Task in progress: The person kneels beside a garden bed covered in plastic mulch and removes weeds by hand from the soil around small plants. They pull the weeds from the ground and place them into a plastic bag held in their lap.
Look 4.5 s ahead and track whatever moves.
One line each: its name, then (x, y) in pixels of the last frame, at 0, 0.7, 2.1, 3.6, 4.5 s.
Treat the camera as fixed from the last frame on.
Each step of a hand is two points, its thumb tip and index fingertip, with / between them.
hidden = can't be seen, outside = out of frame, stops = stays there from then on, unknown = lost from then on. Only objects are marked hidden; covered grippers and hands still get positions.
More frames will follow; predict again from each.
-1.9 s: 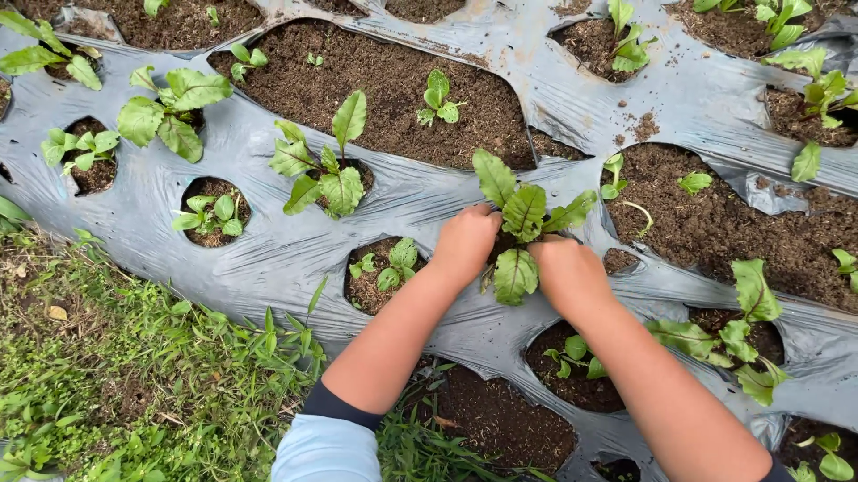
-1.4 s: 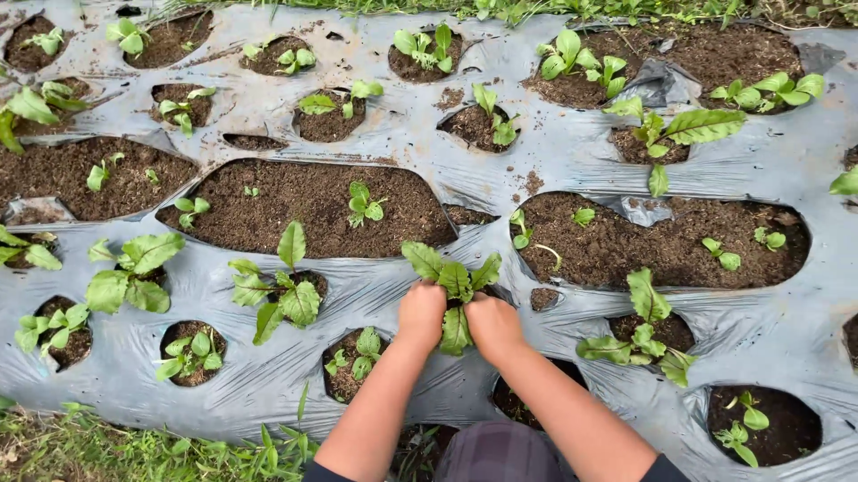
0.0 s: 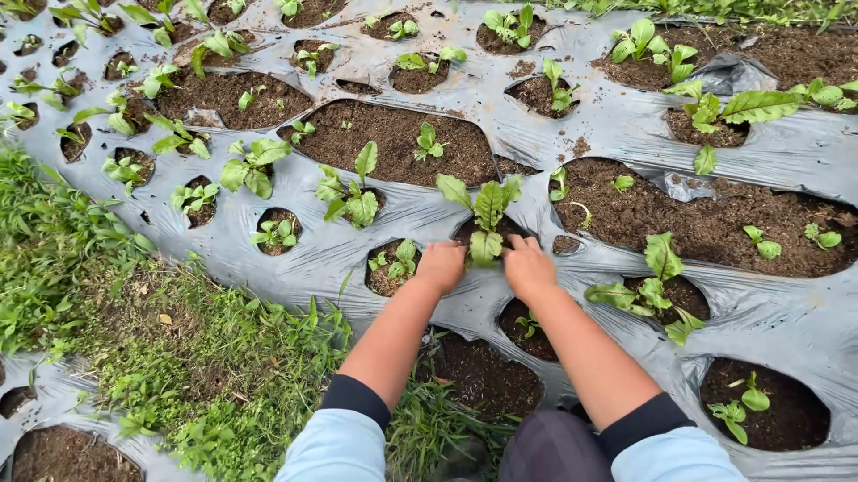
left hand: (457, 257)/(463, 255) (458, 273)/(467, 261) (382, 240)/(388, 237) (376, 278)/(380, 271) (367, 261)/(368, 259)
right hand: (509, 261)/(507, 260) (502, 271)/(503, 262) (412, 243)/(412, 245) (394, 291)/(395, 287) (374, 289)/(377, 283)

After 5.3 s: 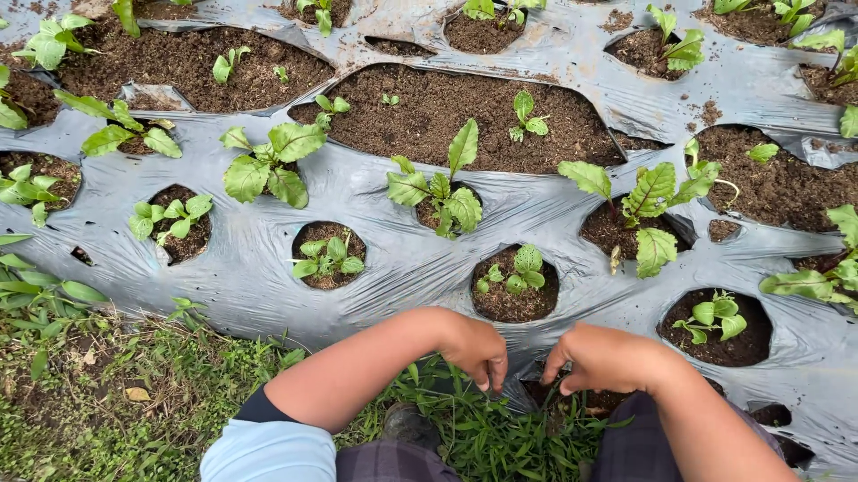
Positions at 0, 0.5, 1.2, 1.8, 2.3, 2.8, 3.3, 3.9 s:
left hand: (485, 388)/(496, 391) (497, 282)/(506, 252) (499, 270)/(497, 257) (499, 297)/(485, 309) (485, 333)/(485, 335) (485, 329)/(485, 330) (490, 278)/(493, 264) (441, 211)/(456, 192)
right hand: (559, 384)/(547, 382) (542, 291)/(530, 250) (529, 264)/(518, 255) (552, 288)/(549, 291) (514, 313)/(509, 288) (541, 302)/(536, 303) (545, 271)/(529, 264) (476, 218)/(465, 210)

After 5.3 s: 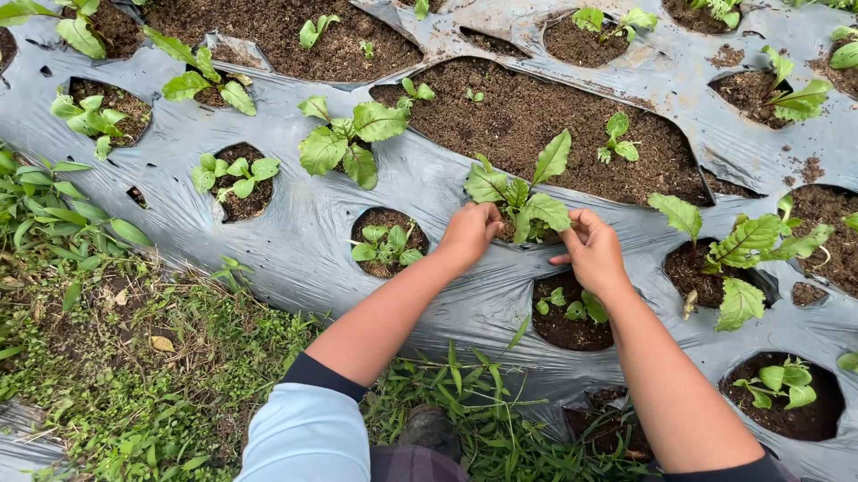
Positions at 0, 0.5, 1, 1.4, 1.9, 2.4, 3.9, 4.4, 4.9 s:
small green weed sprig: (538, 232) hidden hidden hidden hidden hidden (494, 233) (544, 227) hidden
left hand: (498, 225)/(496, 224) (491, 219)/(491, 214) (498, 216)/(497, 214) (490, 210)/(490, 201) (481, 207)/(483, 201) (478, 205)/(483, 194) (476, 206)/(477, 203) (502, 234)/(499, 228) (492, 232)/(500, 224)
right hand: (561, 227)/(558, 222) (536, 231)/(537, 224) (521, 230)/(548, 221) (551, 216)/(554, 212) (526, 204)/(535, 200) (524, 205)/(525, 193) (511, 232)/(508, 223) (541, 231)/(539, 218) (565, 245)/(551, 234)

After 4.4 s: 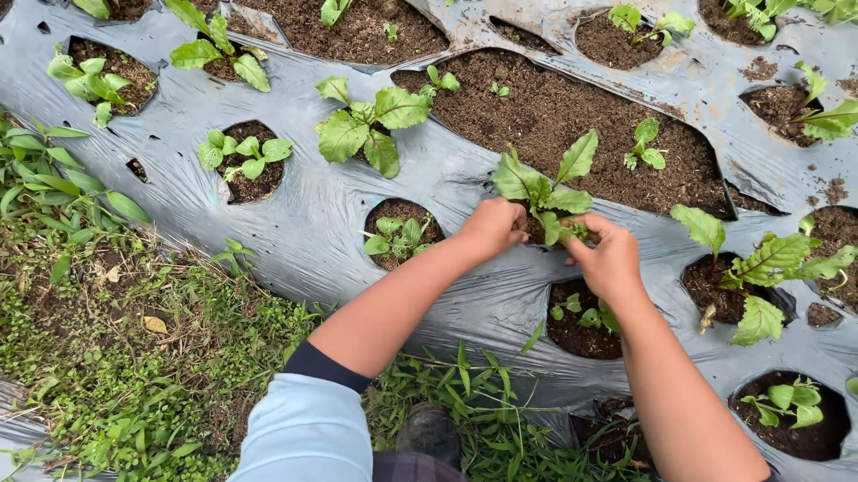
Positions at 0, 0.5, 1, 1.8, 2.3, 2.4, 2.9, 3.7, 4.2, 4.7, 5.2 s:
left hand: (522, 236)/(519, 229) (511, 233)/(519, 225) (525, 207)/(526, 189) (531, 224)/(531, 201) (522, 218)/(529, 187) (514, 222)/(527, 182) (526, 203)/(532, 180) (535, 211)/(529, 199) (509, 229)/(511, 234) (519, 241)/(524, 229) (510, 221)/(525, 197)
right hand: (566, 235)/(564, 222) (588, 251)/(574, 239) (546, 218)/(554, 195) (544, 236)/(558, 218) (535, 213)/(554, 184) (527, 214)/(542, 189) (526, 195)/(539, 180) (532, 204)/(542, 214) (559, 233)/(558, 237) (536, 243)/(536, 233) (555, 221)/(556, 211)

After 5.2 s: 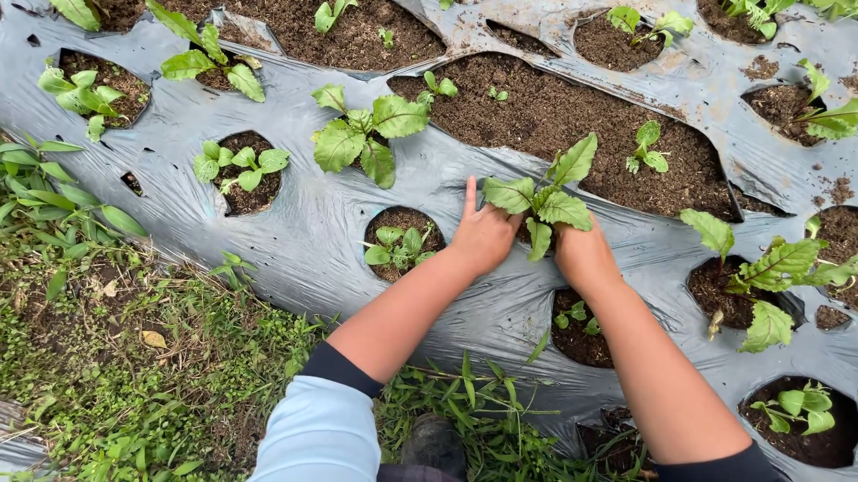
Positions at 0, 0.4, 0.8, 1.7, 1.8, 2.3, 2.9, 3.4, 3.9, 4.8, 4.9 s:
left hand: (512, 226)/(526, 201) (518, 218)/(529, 193) (511, 252)/(517, 232) (390, 215)/(408, 215) (391, 215)/(408, 214) (356, 260)/(357, 260) (374, 257)/(377, 254) (388, 256)/(391, 255) (390, 268)/(387, 264) (359, 297)/(359, 292) (336, 326)/(340, 324)
right hand: (558, 226)/(558, 215) (562, 207)/(571, 216) (549, 253)/(541, 263) (436, 238)/(442, 239) (444, 247)/(449, 243) (430, 221)/(425, 217) (430, 274)/(438, 271) (438, 258)/(435, 256) (434, 245)/(436, 252) (408, 272)/(412, 267) (386, 310)/(388, 304)

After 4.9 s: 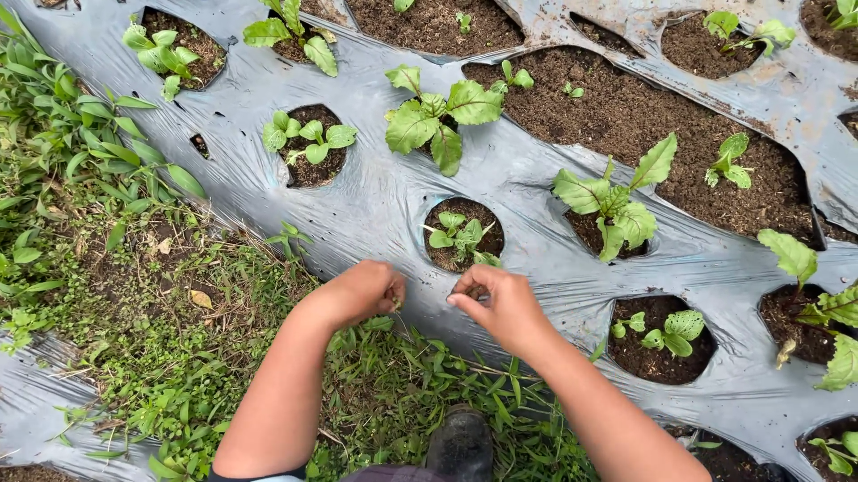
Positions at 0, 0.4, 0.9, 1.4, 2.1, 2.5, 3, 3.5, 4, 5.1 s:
left hand: (393, 310)/(396, 307) (437, 227)/(443, 223) (449, 225)/(457, 192) (457, 218)/(458, 202) (443, 239)/(435, 242) (432, 272)/(446, 277) (436, 269)/(446, 257) (448, 267)/(449, 268) (432, 250)/(443, 229) (436, 261)/(437, 262)
right hand: (453, 300)/(455, 294) (487, 230)/(471, 220) (461, 227)/(463, 196) (472, 231)/(466, 216) (487, 249)/(487, 251) (480, 271)/(481, 249) (471, 273)/(465, 264) (497, 242)/(483, 213) (499, 233)/(484, 223) (497, 238)/(502, 230)

